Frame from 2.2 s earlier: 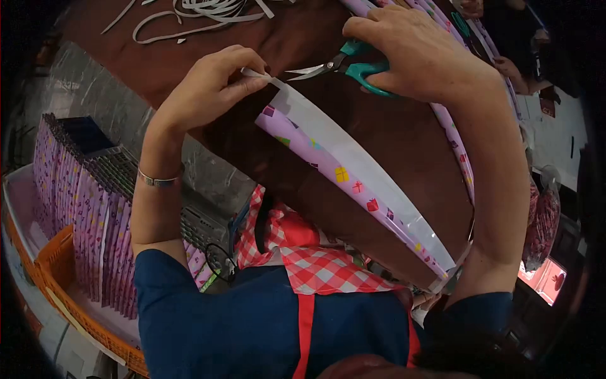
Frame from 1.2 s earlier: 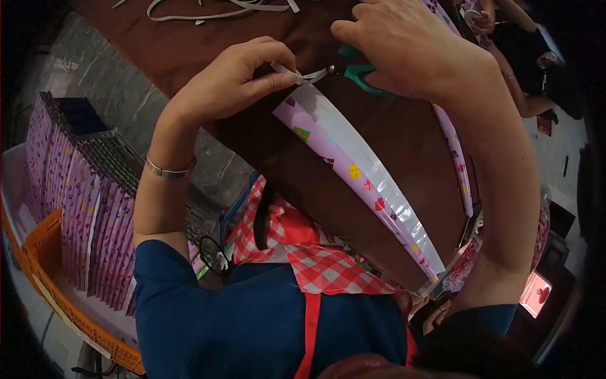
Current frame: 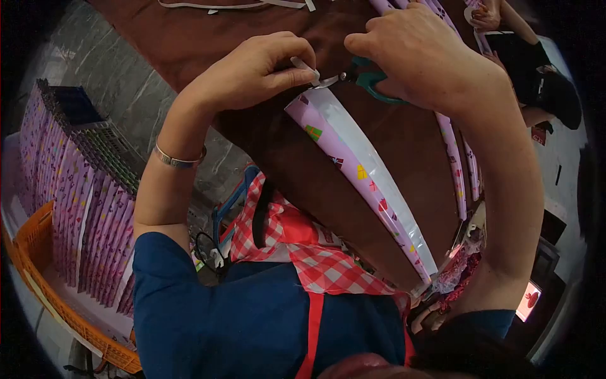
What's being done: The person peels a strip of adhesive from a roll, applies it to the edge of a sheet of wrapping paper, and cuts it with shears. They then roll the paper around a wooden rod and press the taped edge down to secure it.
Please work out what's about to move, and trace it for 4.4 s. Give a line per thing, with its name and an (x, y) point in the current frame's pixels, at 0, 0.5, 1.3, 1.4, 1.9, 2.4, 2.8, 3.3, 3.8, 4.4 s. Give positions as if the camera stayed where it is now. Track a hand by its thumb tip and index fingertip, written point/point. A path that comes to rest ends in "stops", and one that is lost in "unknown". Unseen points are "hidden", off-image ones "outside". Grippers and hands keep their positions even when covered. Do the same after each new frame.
teal-handled shears: (360, 75) (360, 68) (407, 119) stops
small white tape roll: (298, 63) (290, 60) (356, 53) (362, 64) stops
purple patterned wrapping paper roll: (369, 178) (369, 178) (369, 178) (361, 196) (363, 191) (357, 188) (338, 171) (338, 169) (341, 171) (349, 188)
left hand: (309, 77)/(309, 64) (299, 68)/(301, 62) (354, 65)/(349, 45) (365, 77)/(370, 49) (363, 213)/(386, 202) (354, 206)/(372, 195) (324, 182)/(345, 167) (375, 240)/(392, 230) (378, 242)/(391, 233) (384, 243)/(400, 239)
right hand: (407, 73)/(392, 37) (383, 81)/(369, 41) (421, 232)/(434, 222) (409, 251)/(421, 244) (396, 252)/(411, 248) (391, 252)/(407, 248) (390, 251)/(405, 246) (391, 250)/(405, 245) (405, 261)/(413, 256) (399, 260)/(411, 259)

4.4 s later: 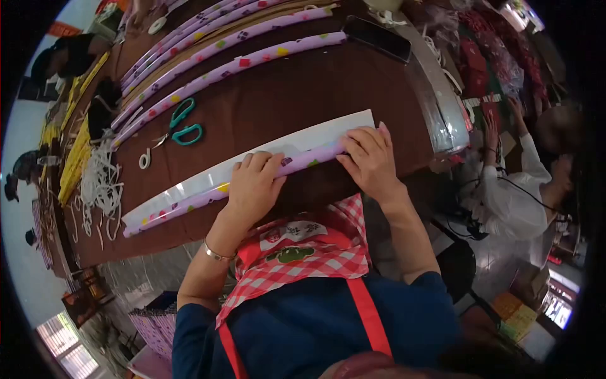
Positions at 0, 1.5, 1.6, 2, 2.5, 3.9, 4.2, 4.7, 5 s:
purple patterned wrapping paper roll: (248, 178) (248, 170) (245, 165) (241, 166) (241, 165) (243, 167) (241, 171) (257, 176) (258, 177)
white tape backing strip: hidden hidden hidden hidden hidden (365, 121) (350, 115) (180, 184) (176, 190)
left hand: (284, 178)/(284, 158) (365, 113)/(363, 112) (365, 112)/(364, 111) (367, 114)/(363, 110) (366, 113)/(362, 111) (364, 113)/(359, 110) (341, 106)/(338, 107) (132, 204)/(130, 208) (127, 214)/(125, 215)
right hand: (341, 158)/(343, 141) (349, 154)/(358, 134) (348, 155)/(359, 138) (347, 155)/(359, 139) (349, 156)/(358, 135) (348, 154)/(358, 134) stops

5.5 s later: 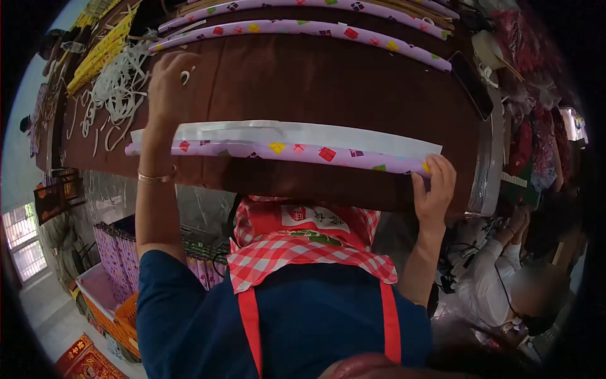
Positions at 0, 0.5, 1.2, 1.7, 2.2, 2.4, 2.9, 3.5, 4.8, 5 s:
purple patterned wrapping paper roll: (294, 150) (291, 156) (288, 159) (290, 161) (286, 161) (286, 162) (275, 155) (276, 151) (320, 153) (321, 152)
long brown paper strip: hidden hidden hidden hidden hidden (158, 17) (110, 30) (226, 33) (274, 109) (292, 75)
left hand: (196, 67)/(195, 58) (223, 79)/(222, 72) (167, 44)/(166, 40) (152, 38)/(152, 34) (146, 39)/(151, 34) (149, 38)/(150, 37) (79, 22)/(82, 24) (319, 34)/(314, 21) (361, 131)/(365, 123) (345, 122)/(351, 114)
right hand: (414, 173)/(427, 158) (414, 176)/(427, 159) (404, 176)/(415, 162) (400, 175)/(413, 161) (396, 174)/(408, 162) (387, 174)/(401, 161) (380, 175)/(392, 161) (381, 174)/(391, 160) (382, 154)/(390, 152) (394, 158)/(398, 152)

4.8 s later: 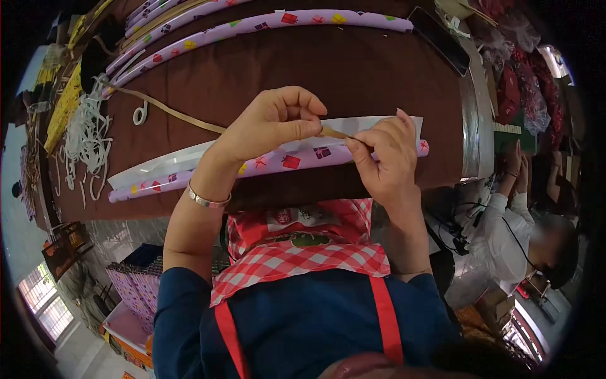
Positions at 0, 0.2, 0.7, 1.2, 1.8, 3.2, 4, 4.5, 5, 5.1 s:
purple patterned wrapping paper roll: (279, 161) (281, 161) (283, 159) (278, 149) (275, 157) (279, 158) (276, 154) (287, 163) stops
long brown paper strip: (218, 130) (227, 88) (287, 127) (291, 126) (237, 137) (246, 121) (240, 144) (303, 141) (307, 138) (300, 134)
left hand: (317, 127)/(321, 115) (299, 120)/(302, 110) (283, 127)/(281, 130) (299, 148)/(285, 122) (346, 160)/(341, 153) (341, 178)/(338, 145) (335, 160)/(331, 157) (293, 140)/(290, 140) (298, 143)/(296, 140) (295, 137)/(290, 134)
right hand: (347, 145)/(356, 140) (362, 146)/(364, 140) (387, 156)/(388, 153) (378, 161)/(384, 154) (389, 177)/(399, 144) (368, 180)/(371, 182) (384, 157)/(391, 157) (425, 134)/(428, 138) (432, 132)/(434, 134) (440, 137)/(442, 138)

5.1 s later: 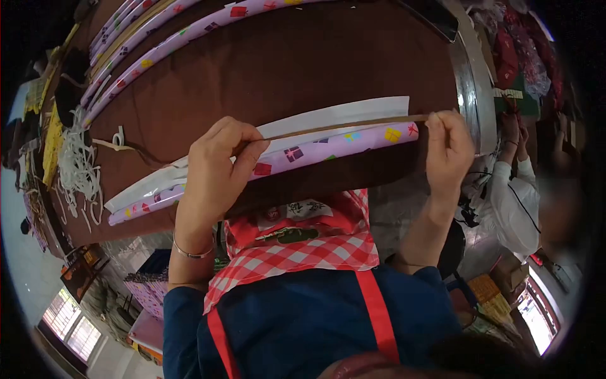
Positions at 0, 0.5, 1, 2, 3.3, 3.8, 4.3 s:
long brown paper strip: (265, 139) (242, 159) (259, 145) (258, 138) stops
left hand: (261, 143)/(255, 140) (242, 157)/(233, 162) (251, 151)/(247, 149) (249, 142)/(240, 144) (251, 137)/(240, 140) stops
right hand: (430, 117)/(433, 119) (446, 145)/(444, 141) (419, 110)/(424, 113) (416, 101)/(420, 103) stops

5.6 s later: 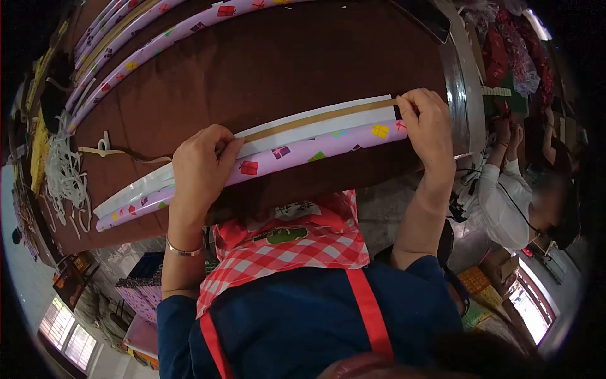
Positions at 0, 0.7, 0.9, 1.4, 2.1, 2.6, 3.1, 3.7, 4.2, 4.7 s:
long brown paper strip: (246, 139) (247, 139) (246, 139) (246, 139) (247, 138) (245, 138) (248, 138) (168, 156) (179, 162) (183, 159)
left hand: (237, 142)/(227, 142) (237, 141)/(226, 142) (236, 140)/(227, 142) (237, 141)/(227, 141) (239, 141)/(228, 142) (239, 140)/(227, 140) (240, 140)/(225, 138) (234, 153)/(224, 146) (172, 169)/(164, 159) (187, 172)/(179, 167)
right hand: (402, 99)/(407, 102) (419, 104)/(421, 102) (409, 104)/(412, 100) (403, 102)/(406, 105) (404, 101)/(408, 104) (395, 106)/(400, 102) (274, 177)/(268, 153) (274, 167)/(267, 147) (274, 166)/(267, 146) (279, 166)/(272, 146)

